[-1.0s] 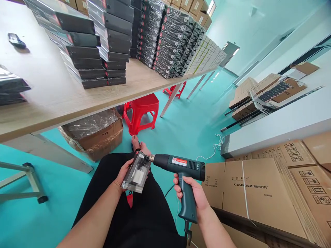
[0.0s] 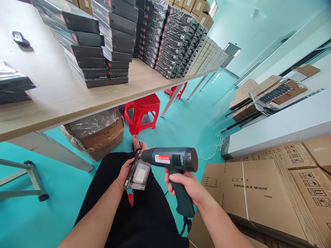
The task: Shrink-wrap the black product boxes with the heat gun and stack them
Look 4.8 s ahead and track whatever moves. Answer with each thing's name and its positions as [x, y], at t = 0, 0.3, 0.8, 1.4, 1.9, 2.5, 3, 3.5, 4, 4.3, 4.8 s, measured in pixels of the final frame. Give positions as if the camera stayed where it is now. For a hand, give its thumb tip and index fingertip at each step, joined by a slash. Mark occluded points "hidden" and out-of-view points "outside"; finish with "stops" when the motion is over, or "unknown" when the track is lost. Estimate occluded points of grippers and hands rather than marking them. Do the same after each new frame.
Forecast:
dark teal heat gun: [175, 165] [167, 192] [183, 169] [177, 195] [179, 188] [181, 187] [184, 185] [193, 186] [192, 193] [188, 190] [187, 193]
black product box in shrink film: [138, 172] [138, 169] [139, 170] [138, 167] [137, 163] [138, 162] [140, 164] [141, 165] [138, 165] [138, 165] [141, 164]
left hand: [136, 160]/[142, 161] [136, 160]/[143, 160] [135, 160]/[141, 162] [135, 157]/[144, 158] [134, 156]/[142, 158] [132, 156]/[140, 156] [133, 156]/[141, 158] [135, 160]/[139, 158] [131, 166]/[133, 162] [131, 166]/[132, 162] [137, 169]/[138, 161]
right hand: [172, 177]/[166, 174] [174, 209]/[170, 209] [181, 181]/[176, 178] [185, 209]/[177, 205] [177, 202]/[170, 195] [182, 198]/[176, 193] [181, 195]/[175, 187] [193, 197]/[185, 191] [192, 206]/[184, 200] [186, 205]/[178, 199] [188, 207]/[180, 200]

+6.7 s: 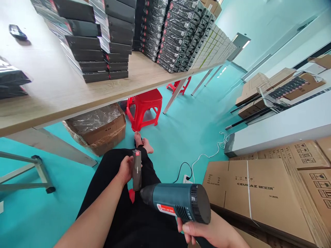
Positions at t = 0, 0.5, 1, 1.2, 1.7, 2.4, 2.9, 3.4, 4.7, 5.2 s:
dark teal heat gun: [178, 203] [196, 186] [201, 180] [199, 178] [188, 179] [181, 177] [170, 183] [183, 178] [169, 176] [186, 174]
black product box in shrink film: [137, 170] [143, 170] [150, 164] [150, 164] [148, 165] [147, 164] [140, 164] [149, 165] [138, 162] [148, 162]
left hand: [133, 157]/[138, 157] [142, 165]/[146, 163] [142, 168]/[148, 160] [141, 168]/[148, 161] [143, 168]/[147, 160] [141, 168]/[146, 161] [142, 167]/[146, 161] [141, 167]/[145, 161] [141, 166]/[144, 159] [140, 166]/[143, 159]
right hand: [185, 227]/[180, 227] [196, 197]/[188, 192] [201, 188]/[192, 185] [199, 188]/[191, 184] [187, 191]/[180, 186] [178, 193]/[174, 194] [174, 197]/[169, 198] [176, 193]/[172, 193] [171, 190]/[166, 186] [182, 184]/[177, 182]

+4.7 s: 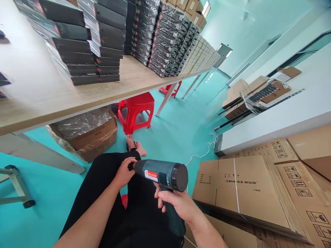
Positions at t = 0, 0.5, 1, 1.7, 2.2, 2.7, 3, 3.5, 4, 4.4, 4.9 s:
dark teal heat gun: [163, 178] [179, 175] [183, 173] [172, 200] [175, 175] [181, 198] [177, 196] [185, 184] [164, 191] [175, 178] [169, 188]
black product box in shrink film: [132, 166] [142, 165] [138, 168] [137, 176] [137, 178] [134, 170] [134, 170] [133, 170] [135, 170] [135, 170] [133, 166]
left hand: [135, 170]/[138, 163] [134, 169]/[137, 162] [132, 170]/[135, 164] [131, 169]/[133, 167] [132, 169]/[135, 168] [129, 167]/[130, 166] [129, 167]/[129, 166] [130, 159]/[143, 164] [133, 160]/[141, 162] [132, 160]/[139, 162] [130, 158]/[138, 162]
right hand: [164, 191]/[160, 188] [175, 185]/[170, 183] [182, 183]/[175, 179] [176, 221]/[171, 221] [173, 185]/[167, 181] [181, 213]/[174, 209] [176, 211]/[170, 207] [185, 193]/[177, 191] [169, 205]/[162, 201] [176, 190]/[170, 187] [171, 200]/[164, 194]

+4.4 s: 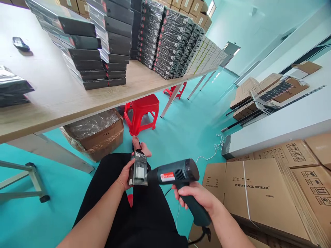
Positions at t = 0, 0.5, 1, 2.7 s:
dark teal heat gun: [178, 178] [172, 187] [185, 186] [190, 193]
black product box in shrink film: [139, 169] [137, 166] [141, 167] [132, 170]
right hand: [180, 190]/[173, 187] [174, 200]/[167, 194] [180, 199]/[174, 195] [193, 205]/[184, 202]

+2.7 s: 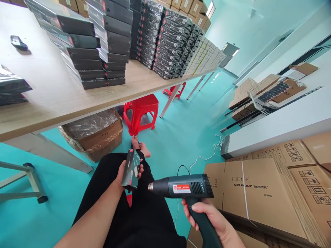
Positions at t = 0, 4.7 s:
dark teal heat gun: [189, 193] [198, 172]
black product box in shrink film: [131, 170] [148, 168]
left hand: [133, 160]/[142, 160] [144, 174]/[146, 165]
right hand: [192, 205]/[183, 202] [198, 181]/[190, 182]

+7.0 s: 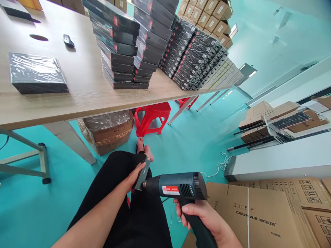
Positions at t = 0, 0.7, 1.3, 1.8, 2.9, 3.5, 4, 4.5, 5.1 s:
dark teal heat gun: [180, 192] [176, 179] [182, 202] [196, 185] hidden [146, 182] [119, 197] [176, 193] [167, 191]
black product box in shrink film: [142, 175] [143, 173] [142, 168] [145, 173] [126, 167] [52, 220] [13, 227] [105, 202] [111, 213]
left hand: [144, 166]/[147, 166] [140, 162]/[146, 168] [136, 160]/[144, 160] [141, 163]/[149, 167] [116, 159]/[130, 158] [7, 235]/[46, 205] outside/[3, 214] [94, 189]/[110, 189] [105, 198]/[119, 198]
right hand: [182, 203]/[176, 198] [175, 186]/[169, 183] [183, 215]/[175, 207] [195, 193]/[187, 187] unknown

